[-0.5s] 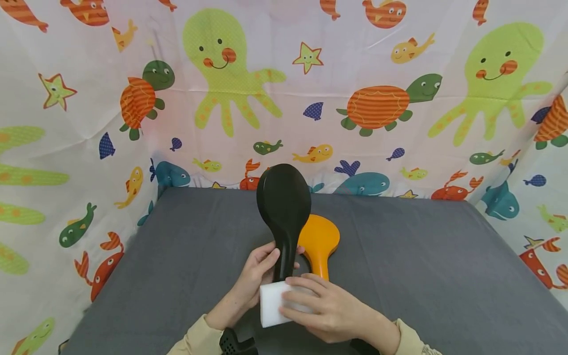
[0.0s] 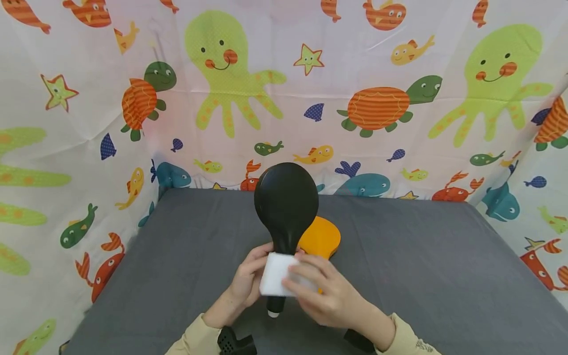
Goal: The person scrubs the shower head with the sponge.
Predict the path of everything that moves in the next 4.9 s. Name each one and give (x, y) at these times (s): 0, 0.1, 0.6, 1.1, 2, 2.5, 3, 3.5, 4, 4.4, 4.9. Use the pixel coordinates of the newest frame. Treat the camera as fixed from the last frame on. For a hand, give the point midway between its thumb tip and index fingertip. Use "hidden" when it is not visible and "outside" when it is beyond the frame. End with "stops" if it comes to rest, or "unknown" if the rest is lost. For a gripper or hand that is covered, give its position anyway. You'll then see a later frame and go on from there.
black shower head: (286, 226) (285, 226) (289, 212) (288, 226) (291, 208) (291, 223) (288, 227) (288, 226) (288, 229) (291, 229) (284, 227)
white sponge: (284, 276) (279, 301) (298, 243) (294, 257) (300, 231) (296, 253) (285, 298) (281, 291) (290, 268) (307, 253) (297, 300)
right hand: (293, 288) (289, 307) (301, 260) (301, 272) (301, 248) (302, 268) (297, 301) (292, 300) (296, 285) (307, 269) (301, 304)

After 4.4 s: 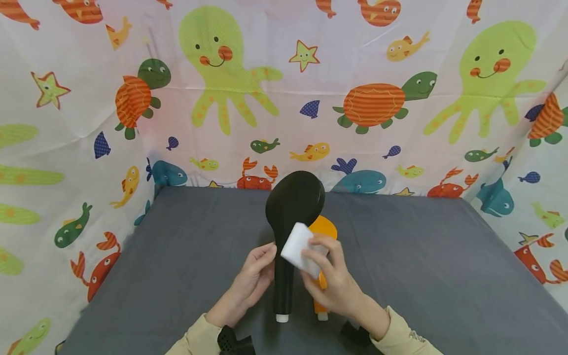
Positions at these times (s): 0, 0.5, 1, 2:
black shower head: (288, 226) (280, 224) (283, 225) (256, 251)
white sponge: (303, 249) (293, 297) (299, 257) (356, 272)
left hand: (285, 247) (278, 244) (284, 244) (258, 259)
right hand: (303, 265) (297, 300) (301, 259) (356, 270)

